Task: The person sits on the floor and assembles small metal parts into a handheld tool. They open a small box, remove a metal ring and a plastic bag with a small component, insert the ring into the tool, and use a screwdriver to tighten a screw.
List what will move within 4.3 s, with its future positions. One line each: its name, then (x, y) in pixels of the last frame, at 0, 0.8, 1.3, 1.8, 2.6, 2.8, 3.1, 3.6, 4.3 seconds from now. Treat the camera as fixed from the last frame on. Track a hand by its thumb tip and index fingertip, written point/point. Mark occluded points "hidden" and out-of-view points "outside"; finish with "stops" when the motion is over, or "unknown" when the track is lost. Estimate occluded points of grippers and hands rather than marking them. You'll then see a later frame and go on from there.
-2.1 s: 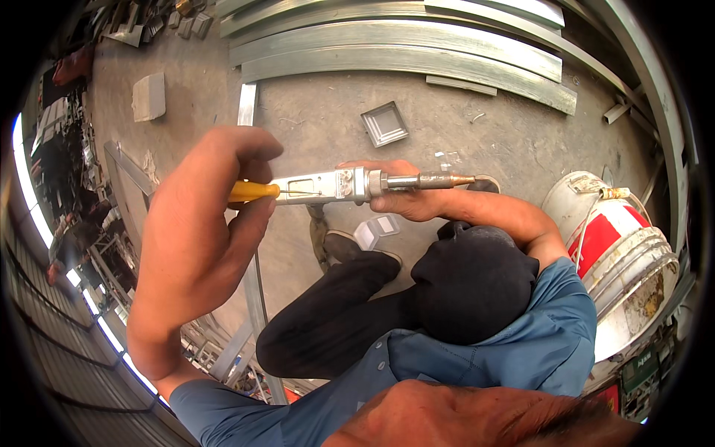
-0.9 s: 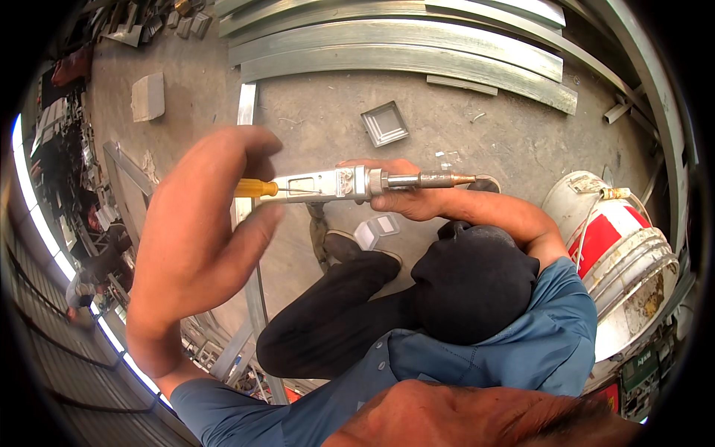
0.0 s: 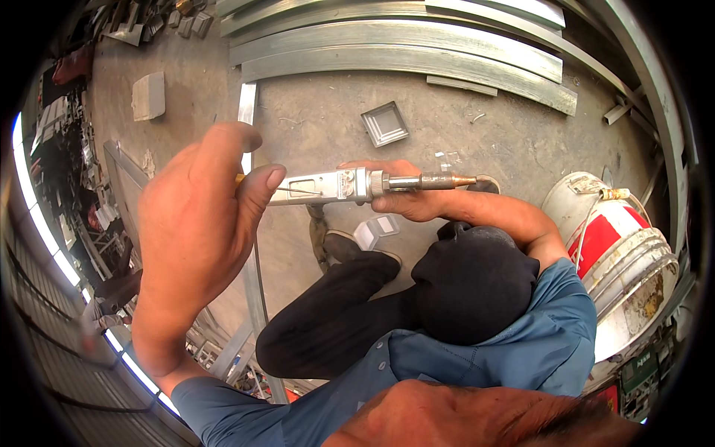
silver handheld laser welding gun: (353, 184) (355, 191) (375, 200) (364, 186) (243, 149) (254, 141) (228, 185) (224, 218) (206, 211)
yellow-handled screwdriver: (240, 178) (294, 203) (225, 231) (217, 254) (165, 169) (158, 186) (141, 366) outside (176, 404)
left hand: (258, 188)/(254, 145) (271, 217)/(260, 206) (228, 245)/(211, 217) (222, 249)/(239, 243) (164, 163)/(172, 159) (157, 184)/(160, 177) (138, 354)/(122, 365) (183, 438)/outside (175, 394)/(152, 406)
right hand: (370, 214)/(338, 165) (372, 220)/(337, 173) (389, 226)/(355, 182) (379, 204)/(370, 190) (256, 156)/(243, 139) (262, 141)/(252, 135) (239, 193)/(236, 180) (232, 217)/(225, 206) (210, 209)/(210, 203)

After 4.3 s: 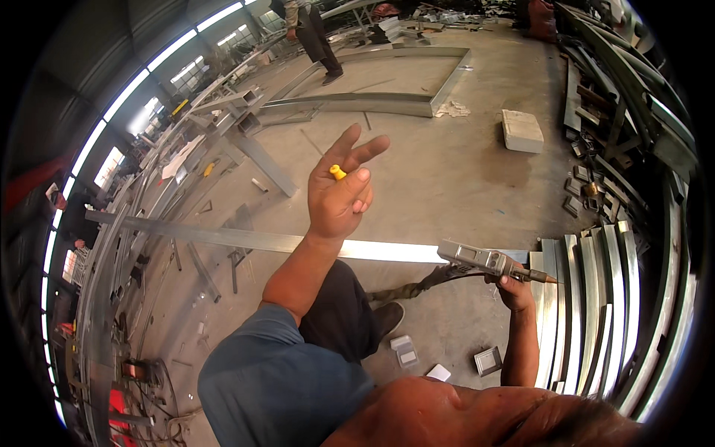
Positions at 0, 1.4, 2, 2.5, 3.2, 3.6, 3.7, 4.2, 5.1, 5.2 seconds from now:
silver handheld laser welding gun: (492, 261) (487, 251) (490, 253) (492, 254) (493, 256) (484, 245) (484, 243) (497, 243) stops
yellow-handled screwdriver: (335, 170) (398, 202) (409, 203) (411, 201) (417, 201) (380, 191) (375, 208) (402, 213) (394, 213) (394, 212)
left hand: (355, 182)/(327, 116) (411, 206)/(415, 206) (421, 210)/(427, 208) (425, 208)/(429, 208) (432, 206)/(435, 206) (397, 198)/(400, 195) (391, 213)/(394, 209) (407, 220)/(407, 211) (398, 221)/(398, 214) (399, 221)/(399, 214)
right hand: (503, 281)/(488, 257) (501, 268)/(496, 258) (503, 273)/(499, 266) (502, 272)/(500, 271) (505, 275)/(499, 268) (497, 261)/(494, 260) (495, 260)/(493, 261) (504, 259)/(504, 267) stops

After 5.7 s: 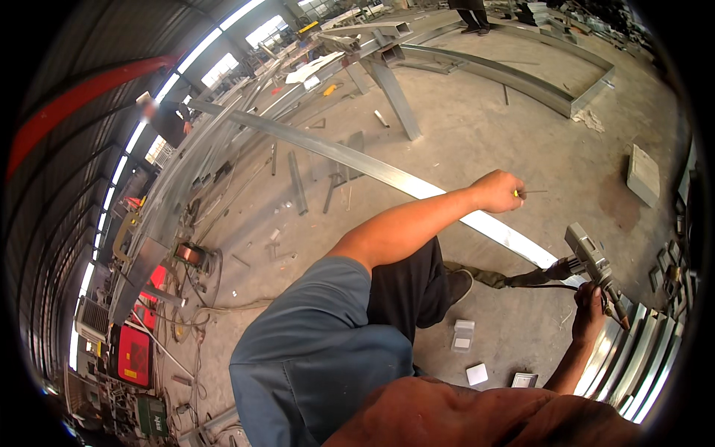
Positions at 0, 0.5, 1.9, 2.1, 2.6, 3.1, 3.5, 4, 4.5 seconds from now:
yellow-handled screwdriver: (517, 192) (519, 195) (529, 203) (528, 204) (531, 202) (532, 203) (530, 203) (534, 209) (534, 212)
left hand: (519, 204)/(520, 197) (520, 207)/(521, 200) (529, 215)/(531, 208) (528, 215)/(531, 209) (530, 215)/(533, 209) (532, 213)/(533, 209) (530, 213)/(534, 209) (531, 219)/(537, 215) (534, 222)/(538, 218)

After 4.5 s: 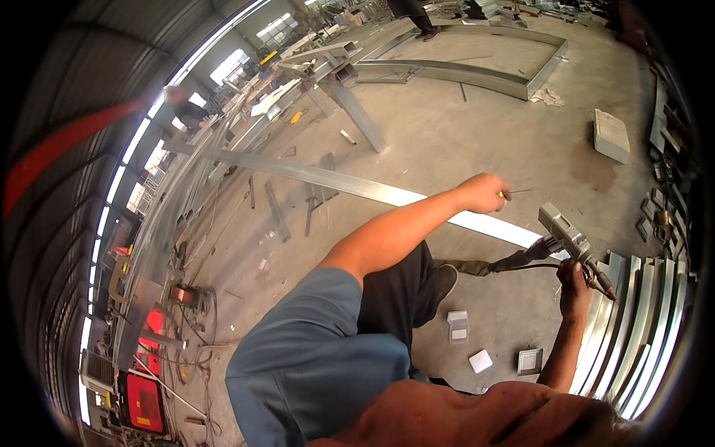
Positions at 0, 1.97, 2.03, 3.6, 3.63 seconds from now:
silver handheld laser welding gun: (573, 242) (575, 259) (577, 249) (584, 267) (586, 267)
left hand: (504, 203)/(508, 198) (540, 266)/(554, 258) (543, 259)/(558, 249) (547, 267)/(560, 251) (546, 269)/(559, 252)
right hand: (577, 264)/(571, 272) (559, 331)/(567, 319) (548, 345)/(551, 347) (578, 324)/(573, 321) (580, 323)/(575, 319)

